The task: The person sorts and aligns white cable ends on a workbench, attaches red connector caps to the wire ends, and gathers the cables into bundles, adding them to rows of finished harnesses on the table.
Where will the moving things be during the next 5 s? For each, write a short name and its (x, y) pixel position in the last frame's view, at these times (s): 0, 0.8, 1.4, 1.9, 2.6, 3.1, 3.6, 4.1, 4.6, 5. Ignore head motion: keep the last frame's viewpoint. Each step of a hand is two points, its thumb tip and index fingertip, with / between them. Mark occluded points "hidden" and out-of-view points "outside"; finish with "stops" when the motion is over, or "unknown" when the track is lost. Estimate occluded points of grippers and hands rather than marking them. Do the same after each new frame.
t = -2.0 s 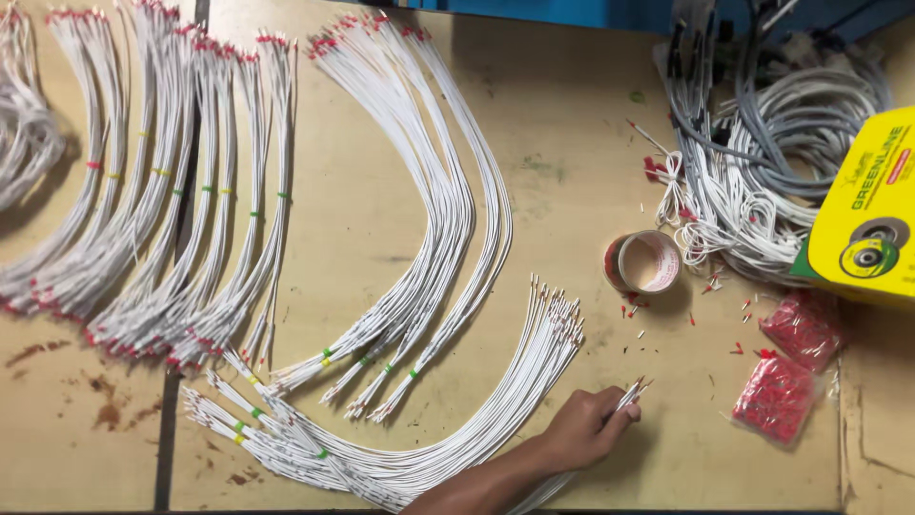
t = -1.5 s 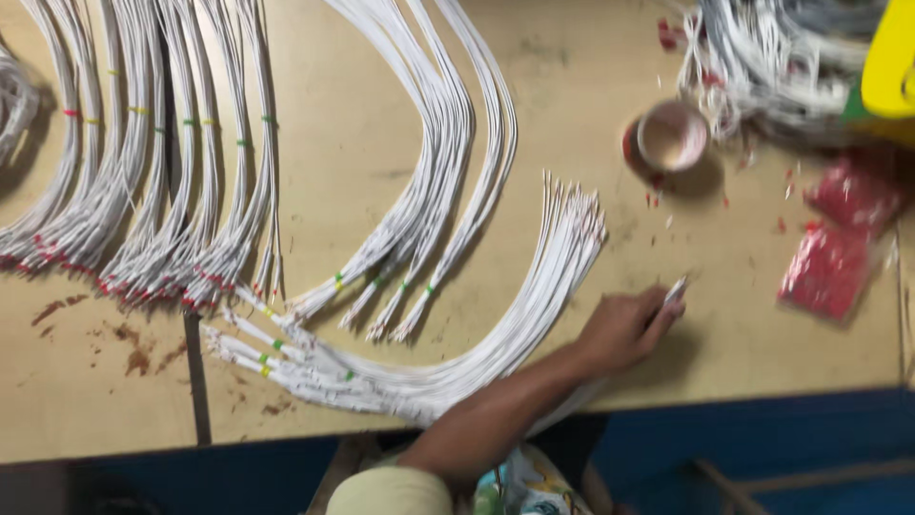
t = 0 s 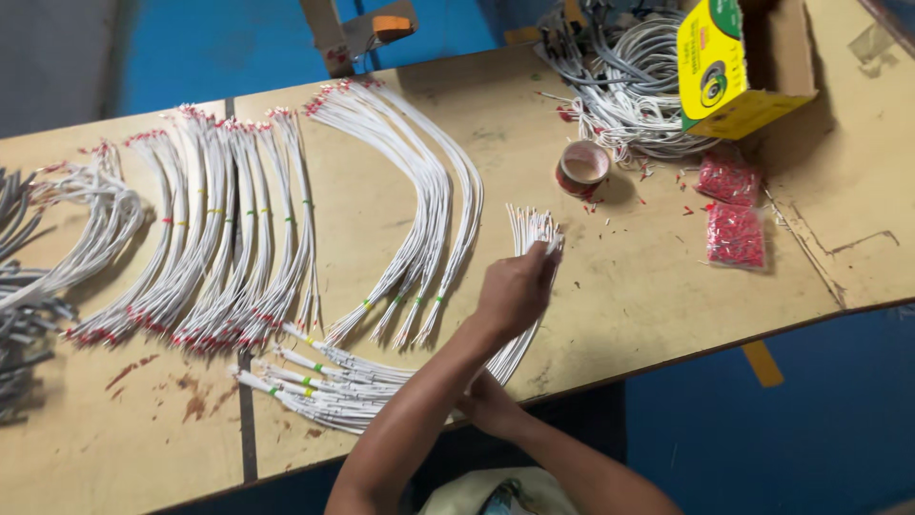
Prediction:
thin bundle of white cables: (493, 369) (476, 385) (475, 372) (493, 339) (476, 355) (466, 375) (467, 376) (466, 376) (478, 376) (476, 371)
thick bunch of white cables: (393, 389) (393, 389) (393, 389) (393, 389) (393, 389) (393, 389) (393, 389) (393, 389) (473, 401) (476, 392)
left hand: (556, 260)/(549, 259) (540, 287)/(547, 294) (539, 276)/(542, 280) (548, 263)/(549, 265) (538, 280)/(542, 271) (531, 297)/(531, 288) (529, 296)/(529, 288) (524, 288)/(524, 280) (551, 304)/(554, 297) (543, 290)/(545, 280)
right hand: (440, 396)/(437, 380) (595, 233)/(606, 227) (585, 210)/(592, 207) (567, 224)/(575, 220) (562, 243)/(558, 240) (553, 267)/(550, 261) (549, 273)/(546, 267) (578, 260)/(576, 251) (592, 248)/(590, 241) (614, 227)/(619, 221)

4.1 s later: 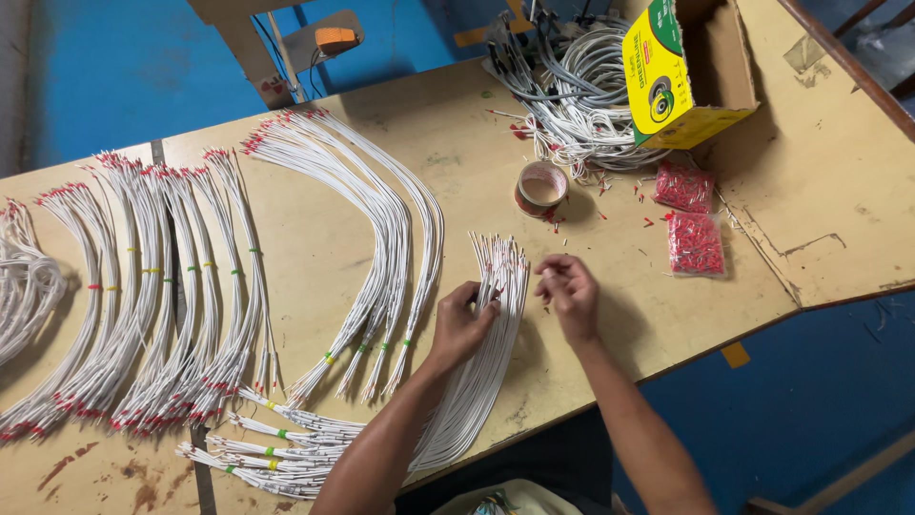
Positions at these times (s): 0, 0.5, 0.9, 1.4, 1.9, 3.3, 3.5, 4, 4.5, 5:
thin bundle of white cables: (446, 403) (458, 402) (456, 397) (453, 392) (460, 384) (460, 380) (457, 389) (454, 398) stops
left hand: (497, 306)/(496, 298) (525, 320)/(527, 312) (515, 308)/(516, 296) (506, 295)/(506, 288) (508, 295)/(508, 292) (512, 290)/(517, 278) (508, 301)/(510, 290) (501, 310)/(501, 301) stops
right hand: (547, 272)/(544, 263) (560, 260)/(557, 252) (579, 236)/(584, 230) (563, 234)/(569, 235) (647, 154)/(647, 149) (547, 232)/(544, 224) (539, 259)/(535, 257) (523, 283)/(523, 279) stops

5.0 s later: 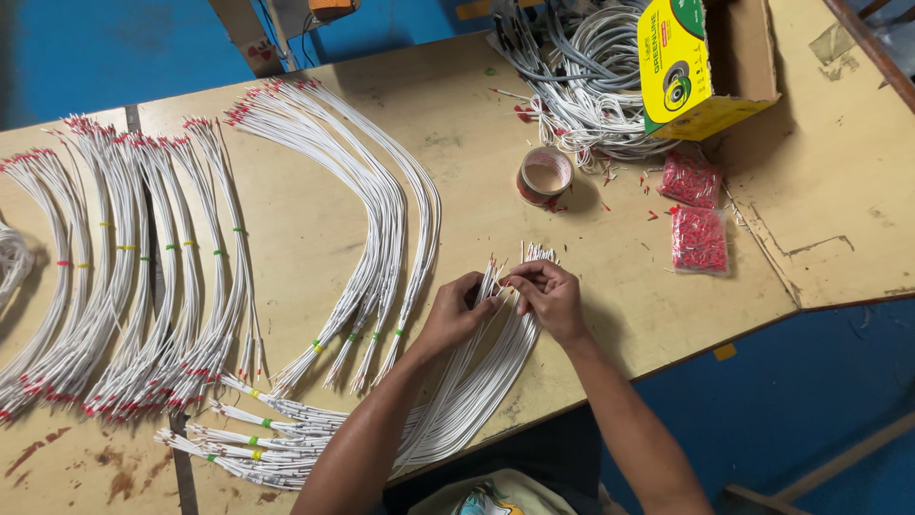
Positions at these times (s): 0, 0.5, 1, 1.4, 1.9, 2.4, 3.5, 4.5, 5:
right hand: (517, 279)/(516, 274) (564, 240)/(566, 236) (594, 196)/(602, 199) (534, 257)/(533, 251) (525, 274)/(522, 269) (542, 264)/(536, 255) (575, 307)/(589, 301) (550, 198)/(550, 182) (516, 235)/(508, 218)

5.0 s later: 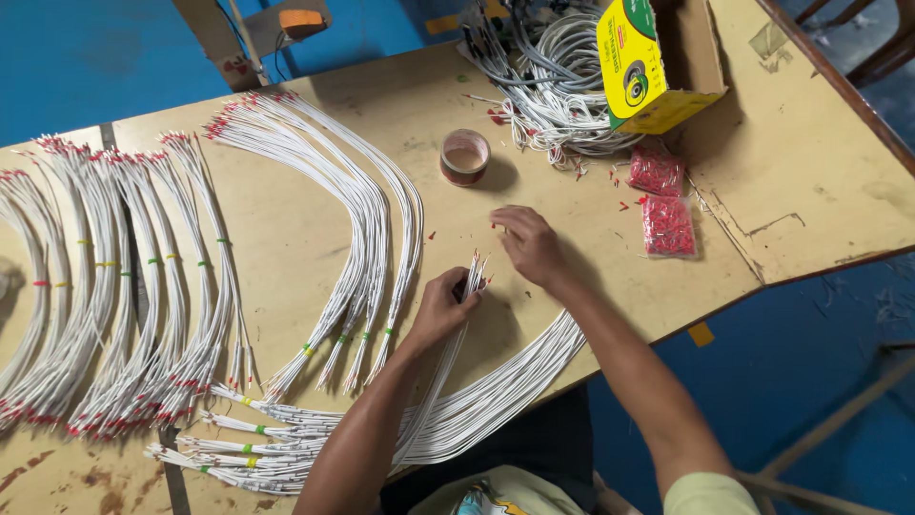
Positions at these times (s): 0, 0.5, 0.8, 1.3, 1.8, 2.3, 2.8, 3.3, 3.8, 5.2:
clear bag of red connector caps: (668, 227) (668, 227) (668, 227) (639, 227) (563, 239) (563, 241) (564, 244) (561, 242) (562, 243) (570, 241)
right hand: (497, 235)/(488, 218) (443, 230)/(447, 224) (503, 227)/(507, 217) (628, 229)/(647, 200) (559, 245)/(578, 217) (561, 246)/(574, 213) (556, 241)/(576, 225) (552, 246)/(565, 235) (557, 242)/(566, 229) (559, 243)/(577, 226)

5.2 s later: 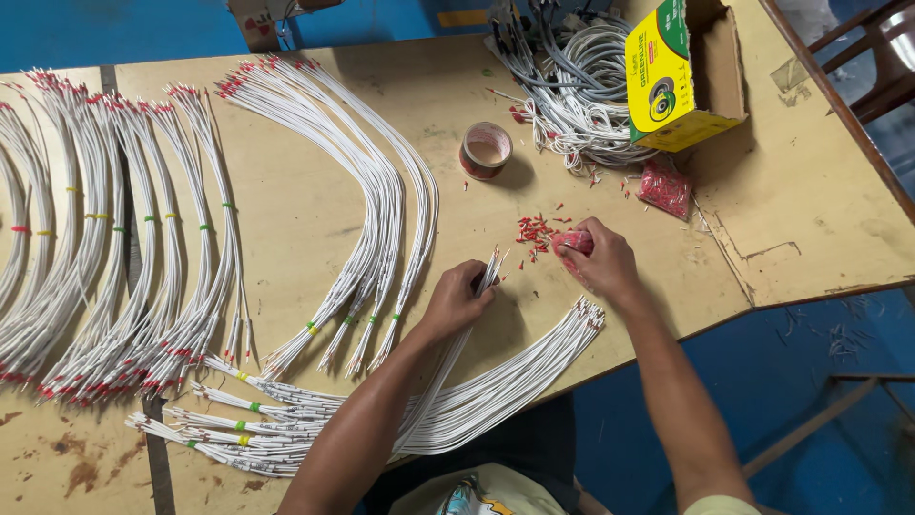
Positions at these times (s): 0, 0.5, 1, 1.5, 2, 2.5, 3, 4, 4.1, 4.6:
left hand: (494, 290)/(489, 278) (493, 291)/(490, 278) (494, 291)/(491, 281) (494, 291)/(491, 281) (486, 293)/(482, 285) (470, 296)/(468, 288) (472, 296)/(470, 287) (487, 294)/(482, 283) stops
right hand: (558, 248)/(578, 234) (564, 251)/(568, 233) (571, 257)/(584, 248) (568, 253)/(575, 239) (553, 266)/(571, 249) (545, 260)/(567, 255) (549, 255)/(567, 254) (565, 254)/(576, 243) stops

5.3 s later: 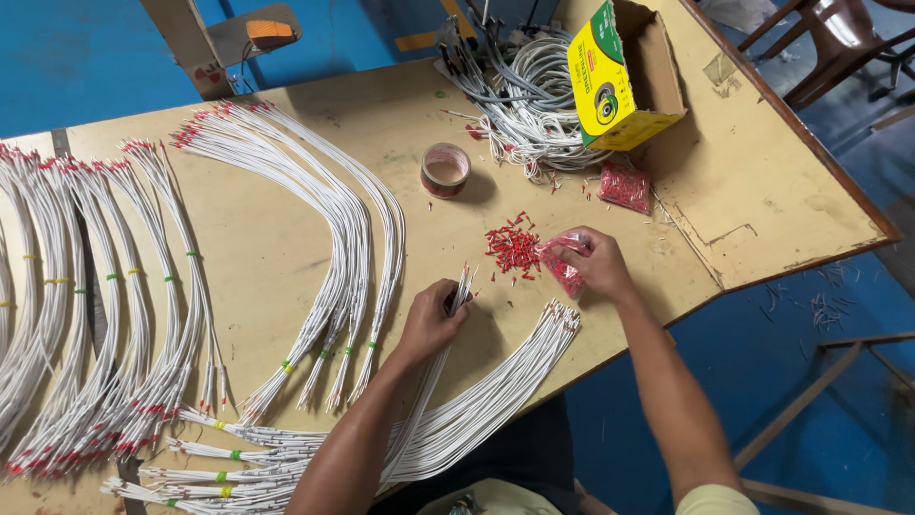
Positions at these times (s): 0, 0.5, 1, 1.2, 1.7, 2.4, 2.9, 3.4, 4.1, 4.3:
clear bag of red connector caps: (565, 262) (608, 252) (608, 233) stops
right hand: (553, 246)/(554, 240) (614, 214)/(602, 210) (621, 212)/(643, 195) (591, 256)/(600, 250) (583, 286)/(588, 286) (507, 300)/(516, 295) (486, 277)/(493, 278) (489, 284)/(481, 278) (493, 280)/(489, 277) (492, 280)/(489, 275)

